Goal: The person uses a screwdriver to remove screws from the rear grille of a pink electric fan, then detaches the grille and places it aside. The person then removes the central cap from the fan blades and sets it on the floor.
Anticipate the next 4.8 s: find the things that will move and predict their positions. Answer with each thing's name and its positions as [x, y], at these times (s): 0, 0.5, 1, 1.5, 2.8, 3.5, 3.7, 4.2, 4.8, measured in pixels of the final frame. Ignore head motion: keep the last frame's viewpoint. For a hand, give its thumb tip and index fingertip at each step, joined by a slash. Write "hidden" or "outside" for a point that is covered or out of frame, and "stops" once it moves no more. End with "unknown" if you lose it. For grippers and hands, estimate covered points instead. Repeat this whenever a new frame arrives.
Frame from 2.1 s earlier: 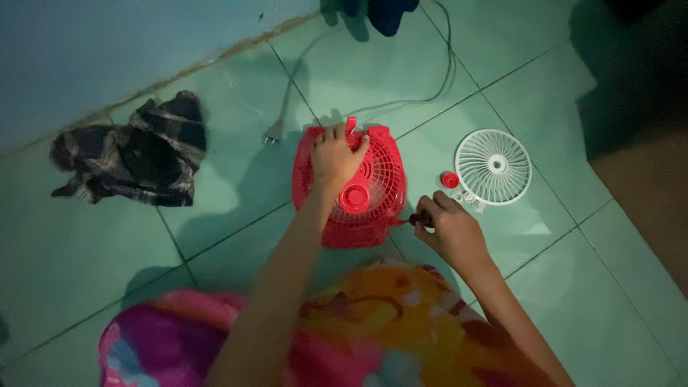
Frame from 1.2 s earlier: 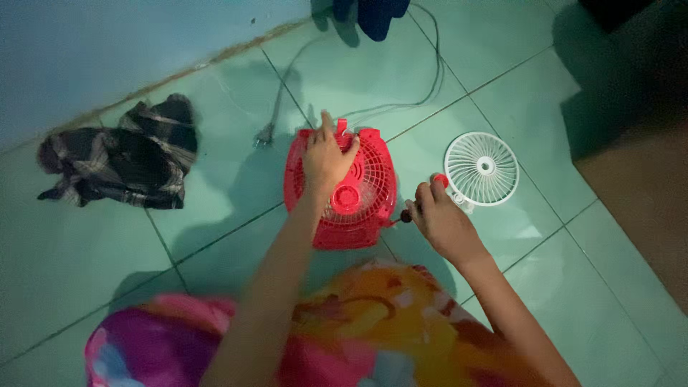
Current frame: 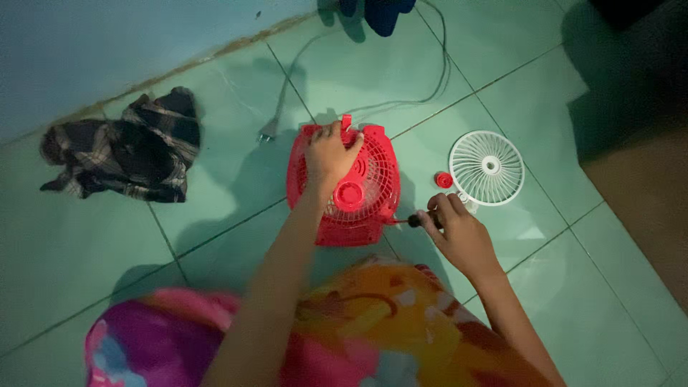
left hand: [360, 136]/[336, 121] [361, 136]/[335, 124] [362, 136]/[336, 121] [362, 136]/[333, 125] [364, 137]/[334, 125] [363, 135]/[335, 121] [362, 137]/[336, 131] [362, 136]/[335, 129] [365, 135]/[339, 140]
right hand: [421, 216]/[434, 210] [417, 222]/[425, 208] [415, 217]/[420, 204] [416, 208]/[430, 213] [415, 215]/[425, 203] [413, 219]/[422, 200] [414, 210]/[430, 209] [417, 221]/[422, 208] [418, 221]/[426, 213]

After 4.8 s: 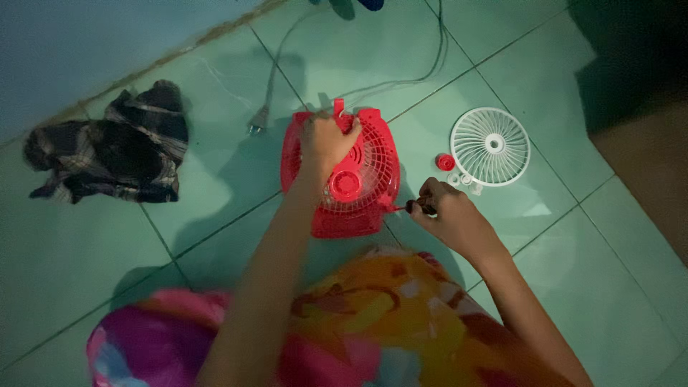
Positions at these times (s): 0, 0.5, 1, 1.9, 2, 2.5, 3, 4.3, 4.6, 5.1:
left hand: [358, 122]/[332, 129] [358, 120]/[325, 117] [355, 120]/[321, 109] [358, 124]/[326, 111] [358, 124]/[325, 111] [358, 121]/[325, 113] [350, 116]/[325, 120] [355, 120]/[333, 123] [348, 117]/[324, 117] [341, 135]/[321, 111]
right hand: [416, 210]/[425, 202] [419, 195]/[428, 197] [417, 207]/[429, 198] [414, 201]/[425, 195] [414, 190]/[433, 199] [425, 193]/[442, 202] [415, 199]/[432, 189] [418, 194]/[439, 202] [415, 205]/[431, 199] [417, 204]/[436, 196]

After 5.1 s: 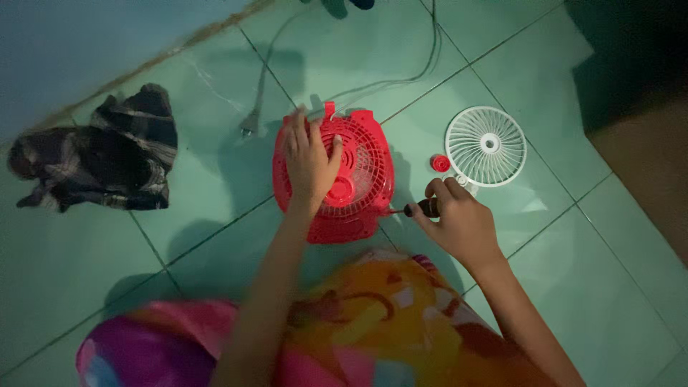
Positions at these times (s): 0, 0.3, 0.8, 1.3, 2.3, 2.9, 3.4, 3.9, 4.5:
dark-handled screwdriver: [416, 210] [416, 211] [411, 209] [411, 208] [406, 211] [401, 210] [404, 212] [401, 206] [402, 207]
right hand: [414, 208]/[432, 200] [421, 200]/[437, 201] [410, 207]/[427, 198] [409, 213]/[424, 191] [404, 214]/[418, 201] [394, 221]/[401, 193] [401, 219]/[400, 202] [402, 209]/[406, 189] [398, 211]/[397, 185]

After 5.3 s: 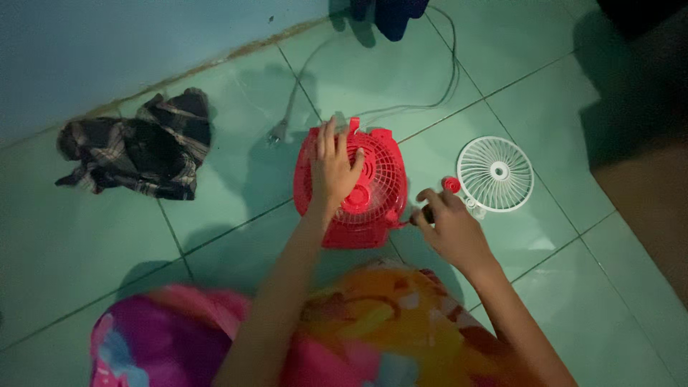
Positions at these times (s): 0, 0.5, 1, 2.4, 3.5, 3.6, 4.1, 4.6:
right hand: [415, 214]/[419, 200] [418, 211]/[432, 209] [422, 215]/[440, 217] [412, 209]/[433, 209] [424, 204]/[438, 209] [423, 203]/[433, 204] [419, 225]/[440, 228] [417, 221]/[433, 215]

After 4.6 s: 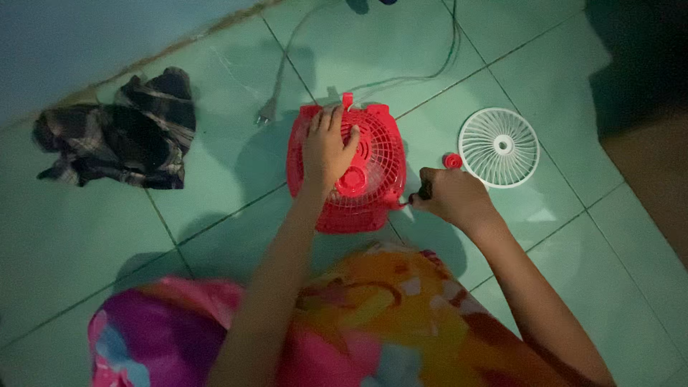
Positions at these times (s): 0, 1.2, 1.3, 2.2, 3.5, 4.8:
right hand: [416, 203]/[433, 195] [429, 185]/[448, 192] [429, 184]/[446, 190] [429, 189]/[447, 183] [422, 193]/[444, 190] [428, 196]/[446, 197]

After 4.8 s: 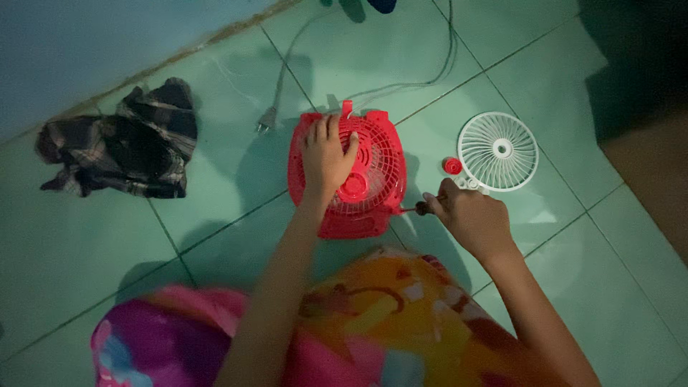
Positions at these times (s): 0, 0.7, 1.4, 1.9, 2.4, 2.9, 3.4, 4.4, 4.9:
left hand: [354, 134]/[333, 113] [354, 134]/[332, 99] [352, 137]/[335, 110] [354, 136]/[341, 109] [353, 137]/[337, 114] [354, 137]/[330, 102] [354, 133]/[334, 114] [357, 128]/[327, 119] [356, 134]/[333, 101]
right hand: [429, 203]/[447, 203] [425, 208]/[437, 200] [432, 198]/[448, 186] [426, 199]/[444, 208] [426, 204]/[436, 200] [428, 201]/[447, 206] [425, 199]/[445, 205] [421, 212]/[436, 196] [423, 215]/[440, 194]

